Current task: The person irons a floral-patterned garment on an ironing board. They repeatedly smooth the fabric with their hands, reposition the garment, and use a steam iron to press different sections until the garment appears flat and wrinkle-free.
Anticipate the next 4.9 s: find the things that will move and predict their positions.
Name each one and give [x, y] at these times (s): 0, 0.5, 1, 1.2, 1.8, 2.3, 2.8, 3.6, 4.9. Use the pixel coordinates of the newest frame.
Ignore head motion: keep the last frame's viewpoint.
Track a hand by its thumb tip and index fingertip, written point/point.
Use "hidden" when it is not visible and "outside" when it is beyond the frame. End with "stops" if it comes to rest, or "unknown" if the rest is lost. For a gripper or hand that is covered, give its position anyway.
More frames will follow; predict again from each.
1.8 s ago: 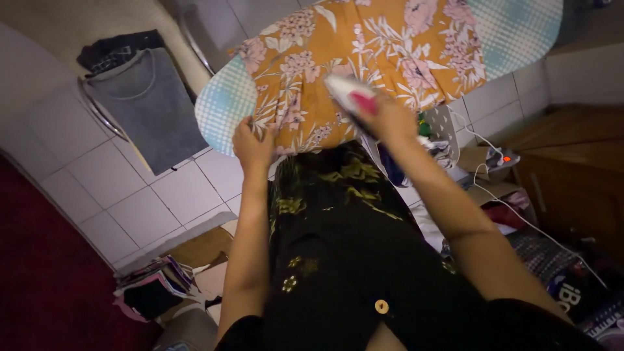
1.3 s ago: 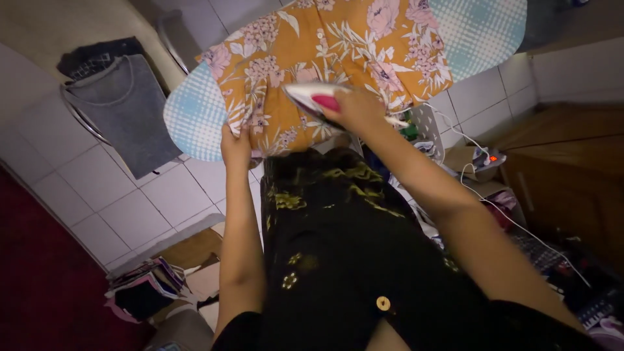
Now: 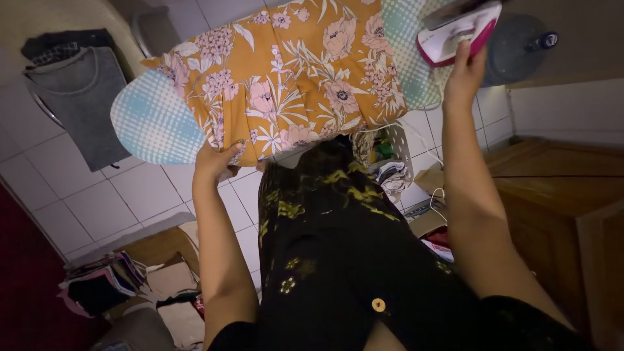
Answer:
white and pink steam iron: [458, 34] [451, 42] [451, 42] [451, 42] [451, 42] [390, 65] [394, 30] [307, 116] [251, 113]
orange floral garment: [288, 83] [283, 80] [278, 65] [287, 79] [295, 75] [284, 80] [285, 86] [296, 79] [308, 82]
left hand: [239, 147]/[227, 136] [223, 132]/[221, 122] [148, 23]/[141, 9] [197, 68]/[169, 58] [214, 122]/[208, 117] [205, 133]/[199, 125] [206, 133]/[202, 124] [208, 131]/[202, 122] [184, 125]/[180, 119]
right hand: [460, 46]/[467, 37] [381, 101]/[396, 95] outside [379, 17]/[398, 6] [434, 88]/[453, 88] [395, 74]/[409, 69] [394, 19]/[410, 27] [320, 110]/[336, 107] [270, 110]/[282, 101]

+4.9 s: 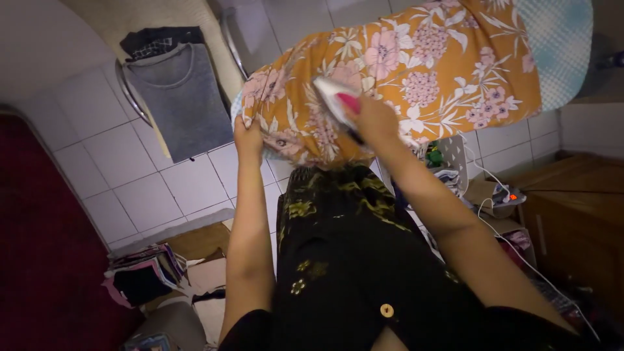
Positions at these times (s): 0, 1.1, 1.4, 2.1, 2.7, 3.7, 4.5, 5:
white and pink steam iron: [345, 107] [276, 100] [330, 151] [368, 124] [359, 121] [428, 92] [543, 13] [567, 18]
orange floral garment: [385, 80] [393, 84] [403, 85] [390, 81] [389, 74] [357, 74] [351, 71] [353, 63]
left hand: [258, 116]/[254, 110] [256, 154]/[262, 154] [257, 149]/[262, 152] [266, 136]/[266, 130] [297, 136]/[291, 128] [305, 111]/[300, 110] [297, 117]/[288, 114] [290, 79]/[283, 66]
right hand: [348, 106]/[359, 98] [274, 105]/[286, 92] [324, 159]/[338, 150] [361, 136]/[379, 127] [356, 124]/[371, 119] [414, 98]/[425, 93] [538, 27]/[543, 20] [463, 70]/[478, 67]

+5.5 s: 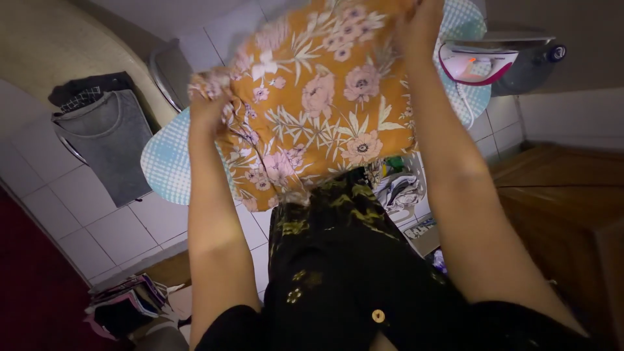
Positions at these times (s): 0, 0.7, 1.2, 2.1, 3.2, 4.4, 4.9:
white and pink steam iron: [476, 62] [476, 62] [462, 70] [363, 143] [360, 46] [333, 148] [431, 62]
orange floral garment: [312, 107] [332, 108] [319, 120] [319, 125] [323, 112] [328, 116] [334, 106]
left hand: [226, 91]/[210, 84] [250, 168]/[247, 157] [242, 174]/[241, 171] [242, 177]/[235, 172] [255, 176]/[251, 174] [275, 128]/[255, 114] [288, 110]/[282, 109]

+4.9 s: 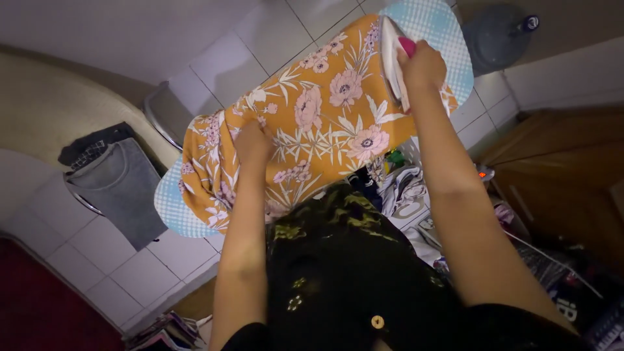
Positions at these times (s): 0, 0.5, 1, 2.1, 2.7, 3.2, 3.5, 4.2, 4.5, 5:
white and pink steam iron: [400, 60] [460, 87] [343, 129] [295, 118] [251, 130] [225, 149] [259, 209] [320, 149] [316, 155] [267, 195]
orange floral garment: [312, 119] [309, 122] [307, 130] [307, 129] [308, 145] [321, 135] [323, 130] [336, 155] [334, 161] [332, 162]
left hand: [268, 130]/[262, 130] [353, 71]/[352, 74] [232, 175]/[198, 179] [168, 134]/[170, 135] [195, 186]/[194, 189] [223, 219]/[226, 220] [205, 236]/[204, 231] [218, 212]/[217, 212] [198, 214]/[197, 217] [197, 214]/[196, 217]
right hand: [398, 55]/[413, 53] [463, 79]/[476, 87] [347, 130]/[358, 122] [294, 127]/[303, 114] [250, 141]/[257, 126] [222, 157]/[226, 142] [261, 224]/[261, 210] [318, 153]/[321, 139] [311, 161]/[315, 143] [262, 205]/[273, 192]

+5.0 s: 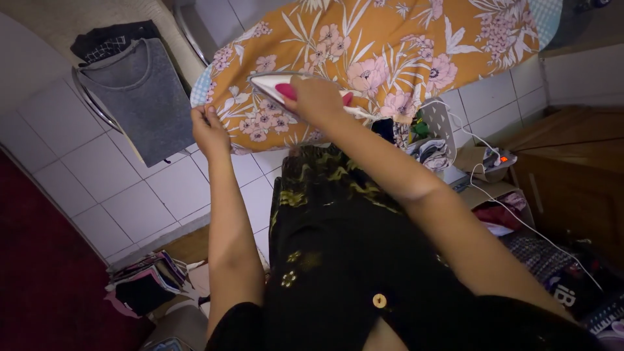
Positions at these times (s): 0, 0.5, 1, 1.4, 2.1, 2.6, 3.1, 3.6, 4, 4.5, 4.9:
white and pink steam iron: [291, 94] [391, 61] [301, 81] [244, 111] [375, 73] [459, 62] [350, 90] [338, 91] [428, 51] [421, 63] outside
orange floral garment: [371, 59] [363, 59] [360, 52] [362, 49] [376, 36] [385, 33] [378, 39] [373, 39] [378, 41] [373, 33] [368, 23]
left hand: [212, 106]/[210, 111] [215, 79]/[216, 73] [215, 103]/[210, 104] [163, 116]/[163, 108] [255, 96]/[249, 89] [257, 85]/[258, 85] [250, 89]/[246, 86] [239, 93]/[237, 93] [229, 90]/[227, 85] [243, 91]/[245, 86] [275, 88]/[276, 94]
right hand: [284, 103]/[297, 94] [384, 57]/[396, 47] [293, 91]/[308, 78] [243, 121]/[246, 106] [374, 75]/[389, 68] [461, 57]/[473, 50] [347, 98]/[353, 89] [336, 103]/[338, 86] [425, 49]/[430, 39] [426, 65]/[438, 59] outside

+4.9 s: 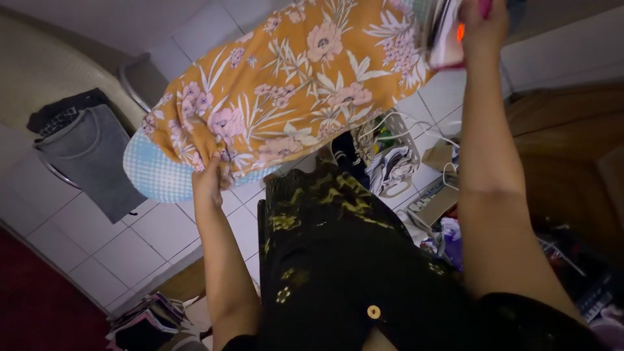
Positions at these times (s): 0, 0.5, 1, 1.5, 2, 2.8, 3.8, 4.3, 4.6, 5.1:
white and pink steam iron: [452, 29] [435, 13] [436, 8] [436, 15] [436, 15] [292, 133] [409, 90] [265, 109] [382, 51] [450, 30]
orange floral garment: [288, 88] [280, 87] [274, 81] [276, 87] [279, 95] [285, 100] [287, 106] [297, 86] [294, 82] [295, 72]
left hand: [215, 154]/[219, 157] [181, 150]/[186, 135] [198, 164]/[195, 157] [163, 158]/[160, 147] [198, 170]/[196, 166] [194, 164]/[190, 159] [199, 164]/[194, 161] [208, 163]/[195, 164] [218, 155]/[174, 163] [378, 108]/[383, 85]
right hand: [464, 6]/[472, 4] [431, 29]/[442, 11] [422, 30]/[437, 16] [407, 58]/[419, 56] [423, 40]/[450, 23] [295, 140]/[304, 131] [409, 86]/[420, 91] [266, 113]/[277, 105] [383, 44]/[398, 47] [453, 23]/[466, 27]

